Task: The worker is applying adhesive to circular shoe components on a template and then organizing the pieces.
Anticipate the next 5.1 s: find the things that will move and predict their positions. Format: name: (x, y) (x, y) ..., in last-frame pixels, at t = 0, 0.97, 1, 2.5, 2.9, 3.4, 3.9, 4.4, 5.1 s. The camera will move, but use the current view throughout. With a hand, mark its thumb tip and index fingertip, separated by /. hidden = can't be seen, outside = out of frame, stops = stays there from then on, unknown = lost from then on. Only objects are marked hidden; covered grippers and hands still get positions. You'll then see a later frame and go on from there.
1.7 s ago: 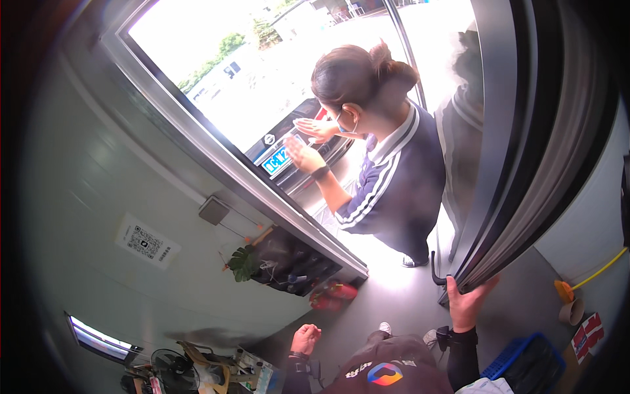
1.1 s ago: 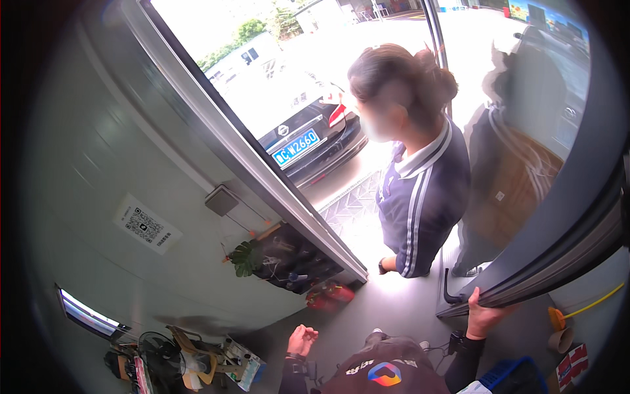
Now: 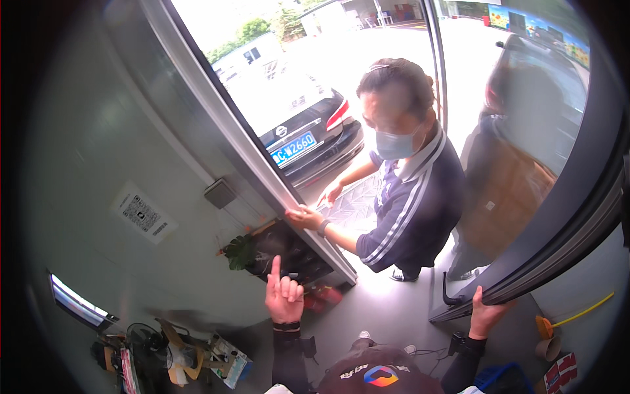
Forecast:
glass door with dark frame: (509, 177) (488, 186) stops
left hand: (268, 276)/(278, 257) (284, 379)/(293, 371) (280, 378)/(289, 370) outside outside outside outside outside outside
right hand: (481, 291)/(516, 285) (240, 388)/(251, 392) (239, 389)/outside (189, 385)/(191, 384) (168, 364)/(157, 361) (164, 390)/(172, 389) outside outside outside

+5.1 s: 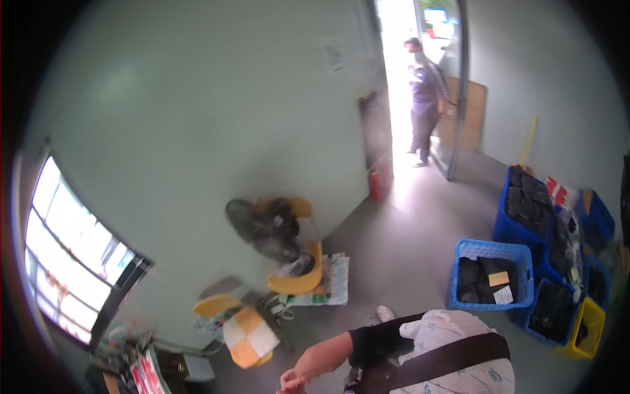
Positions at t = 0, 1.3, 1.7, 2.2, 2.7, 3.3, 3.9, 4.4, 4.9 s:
left hand: (280, 386)/(298, 375) outside outside outside outside outside outside outside outside
right hand: (309, 378)/(301, 383) outside outside outside outside outside outside outside outside

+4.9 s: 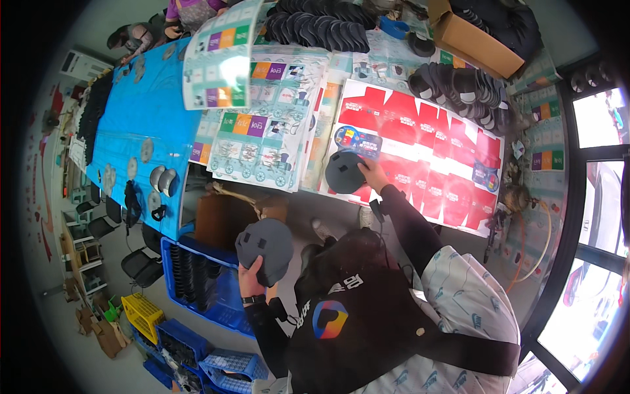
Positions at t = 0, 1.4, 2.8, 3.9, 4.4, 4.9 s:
stack of dark grey round pads: (265, 250) (298, 230) (343, 195) (323, 220) (313, 225) (292, 229)
dark grey round pad: hidden hidden (378, 166) (378, 166) (374, 168) (400, 176)
dark grey round pad: hidden hidden (406, 147) (399, 135) stops
left hand: (260, 257)/(254, 244) (284, 239)/(281, 226) (328, 191)/(326, 182) (301, 222)/(299, 213) (294, 224)/(293, 216) (274, 225)/(275, 216)
right hand: (358, 164)/(358, 164) (387, 129)/(383, 131) (417, 146)/(417, 143) (408, 136)/(412, 133) (377, 158)/(376, 146) (414, 176)/(412, 172)

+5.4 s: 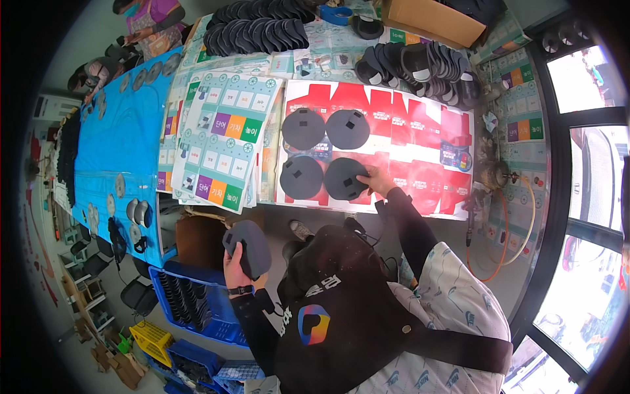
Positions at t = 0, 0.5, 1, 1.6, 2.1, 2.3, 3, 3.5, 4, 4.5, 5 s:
stack of dark grey round pads: (247, 249) (317, 218) hidden hidden hidden hidden hidden hidden hidden hidden hidden
dark grey round pad: hidden hidden (397, 175) (387, 134) stops
dark grey round pad: hidden hidden (342, 199) (312, 231) (359, 207) (373, 200) (385, 187) stops
left hand: (237, 244)/(237, 234) (314, 221)/(315, 201) (342, 195)/(344, 184) (302, 218)/(301, 212) (341, 190)/(350, 185) (373, 194)/(369, 190) (370, 190)/(366, 194) (370, 186)/(365, 193) (318, 211)/(317, 218) (247, 304)/(241, 310) (243, 310)/(242, 313)
right hand: (358, 177)/(357, 173) (367, 201)/(369, 187) (404, 174)/(406, 166) (395, 132)/(393, 131) (389, 164)/(386, 155) (381, 201)/(380, 194) (398, 179)/(393, 167) (400, 177)/(400, 170) (409, 184)/(408, 179) (360, 201)/(361, 199) (319, 213)/(321, 212)

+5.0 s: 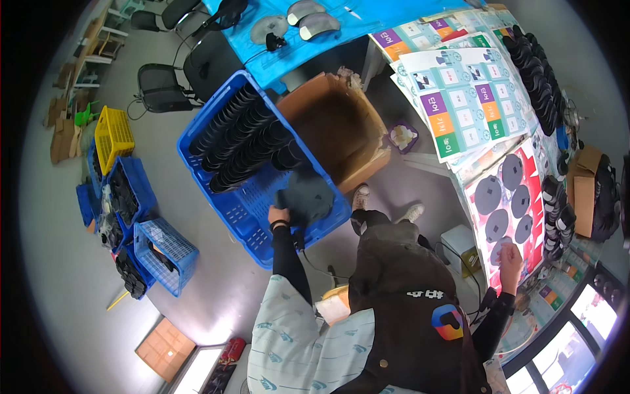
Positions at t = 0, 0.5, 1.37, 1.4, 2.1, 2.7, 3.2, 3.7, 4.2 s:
dark grey round pad: (307, 197) (470, 257) (523, 260) (522, 260) (526, 265) stops
dark grey round pad: hidden hidden (498, 260) (499, 261) (512, 285) (500, 280) (504, 279) (504, 284) (504, 284)
dark grey round pad: hidden hidden hidden hidden hidden hidden hidden (310, 182) (321, 196)
left hand: (286, 206)/(279, 207) (466, 249)/(465, 234) (497, 257)/(497, 248) (498, 257)/(498, 248) (508, 280)/(512, 269) (498, 260)/(496, 250) (473, 238)/(470, 230) (315, 203)/(310, 203) (319, 186)/(313, 191)
right hand: (506, 248)/(504, 247) (481, 270)/(486, 255) (522, 266)/(522, 262) (522, 265)/(522, 261) (506, 290)/(506, 279) (494, 284)/(497, 277) (501, 281)/(503, 282) (492, 287)/(490, 285) (514, 256)/(513, 253)

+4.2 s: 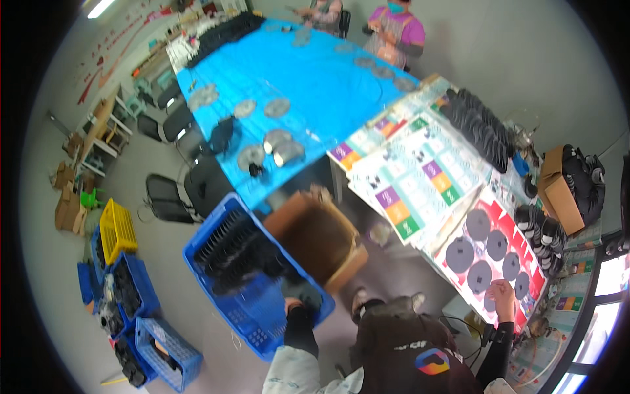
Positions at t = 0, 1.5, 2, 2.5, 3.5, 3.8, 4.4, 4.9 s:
dark grey round pad: (491, 300) (491, 300) (491, 300) (491, 300) (499, 296) (504, 294) (495, 295) (494, 296)
dark grey round pad: (305, 298) (530, 314) (522, 310) stops
left hand: (302, 291)/(298, 297) (494, 309)/(492, 302) (483, 304)/(477, 297) (481, 306)/(476, 299) (475, 213)/(476, 216) (506, 232)/(504, 238) (486, 267)/(482, 268) (497, 281)/(495, 273)
right hand: (496, 286)/(494, 284) (527, 315)/(527, 311) (519, 311)/(518, 308) (522, 309)/(520, 307) (500, 294)/(495, 291) (525, 275)/(522, 268) (499, 292)/(490, 289) (512, 310)/(509, 308)

